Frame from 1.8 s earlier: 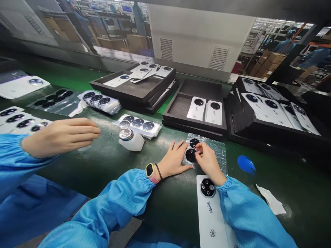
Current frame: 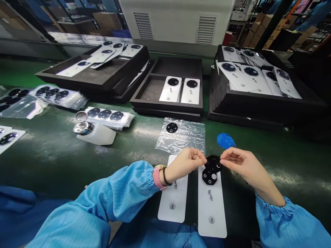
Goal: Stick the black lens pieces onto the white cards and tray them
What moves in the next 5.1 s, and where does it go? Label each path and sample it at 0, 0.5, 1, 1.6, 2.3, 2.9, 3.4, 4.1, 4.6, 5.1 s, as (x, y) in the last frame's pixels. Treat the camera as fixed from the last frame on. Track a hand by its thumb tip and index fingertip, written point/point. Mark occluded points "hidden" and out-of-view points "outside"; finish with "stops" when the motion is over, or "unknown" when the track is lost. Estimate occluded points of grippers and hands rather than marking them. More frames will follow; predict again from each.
black octagonal lens piece: (213, 165) (215, 168) (207, 176) stops
left hand: (206, 160)/(204, 164) (217, 206)/(220, 203) (206, 210)/(208, 204) (201, 205)/(206, 192) (201, 204)/(206, 192) (201, 203)/(206, 192) (202, 204)/(205, 193) (202, 202)/(207, 190) (203, 203)/(207, 191) (202, 202)/(203, 192)
right hand: (216, 161)/(221, 161) (218, 164)/(215, 162) (209, 168)/(205, 166) (210, 168)/(206, 170) (209, 167)/(206, 170) (209, 167)/(205, 170) (209, 166)/(205, 170) (209, 163)/(205, 171) (210, 164)/(206, 171) (212, 169)/(206, 169)

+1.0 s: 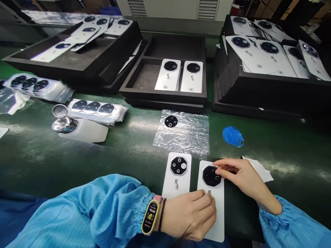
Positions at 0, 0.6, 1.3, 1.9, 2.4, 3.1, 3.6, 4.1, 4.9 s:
left hand: (212, 216)/(213, 207) (206, 209)/(211, 194) (206, 207)/(210, 194) (206, 207)/(210, 193) (207, 208)/(210, 194) (206, 206)/(213, 191) (207, 207)/(212, 192) (206, 205)/(207, 193) (207, 207)/(209, 193)
right hand: (215, 168)/(210, 165) (215, 167)/(210, 169) (214, 166)/(210, 169) (214, 166)/(210, 169) (215, 166)/(209, 170) (215, 162)/(209, 170) (216, 165)/(211, 170) (218, 169)/(210, 167) (226, 170)/(216, 176)

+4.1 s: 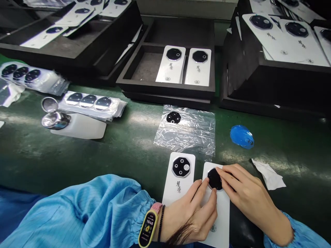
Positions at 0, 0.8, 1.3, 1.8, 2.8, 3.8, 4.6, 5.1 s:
white wiping cloth: (269, 175) (269, 175) (269, 175) (269, 172) (207, 182) (213, 170) (233, 172) (256, 178)
left hand: (210, 211)/(212, 199) (211, 214)/(213, 199) (211, 214)/(215, 198) (209, 215)/(214, 199) (211, 216)/(212, 201) (211, 219)/(215, 202) (211, 218)/(218, 201) (190, 162)/(193, 165)
right hand: (226, 174)/(216, 171) (235, 177)/(223, 181) (231, 197)/(220, 190) (261, 174)/(252, 163) (215, 196)/(202, 185) (222, 173)/(209, 170) (241, 178)/(226, 172) (249, 164)/(240, 159)

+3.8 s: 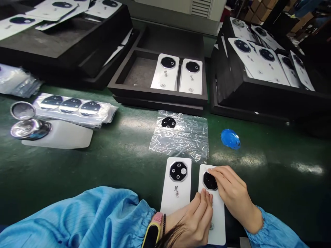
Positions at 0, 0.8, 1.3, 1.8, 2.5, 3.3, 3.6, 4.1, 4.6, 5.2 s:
white wiping cloth: (209, 171) (224, 169) (243, 169) hidden hidden hidden hidden hidden (243, 172) (243, 172)
black octagonal lens piece: (169, 123) (169, 123) (169, 123) (168, 122) (168, 124) (169, 125) (172, 123) (204, 154) (193, 169) (185, 168)
left hand: (210, 217)/(212, 201) (210, 216)/(214, 199) (190, 166)/(192, 168) (158, 138)/(160, 140) (159, 138)/(159, 142) (157, 138)/(156, 144) (157, 138)/(156, 144) (182, 247)/(179, 228) (183, 166)/(178, 168) (177, 166)/(173, 172)
right hand: (218, 173)/(206, 172) (234, 176)/(221, 172) (241, 163)/(233, 159) (164, 123)/(161, 120) (165, 128)/(161, 117) (164, 132)/(160, 123) (165, 128)/(160, 120) (205, 161)/(195, 138) (199, 173)/(191, 148) (191, 164)/(188, 162)

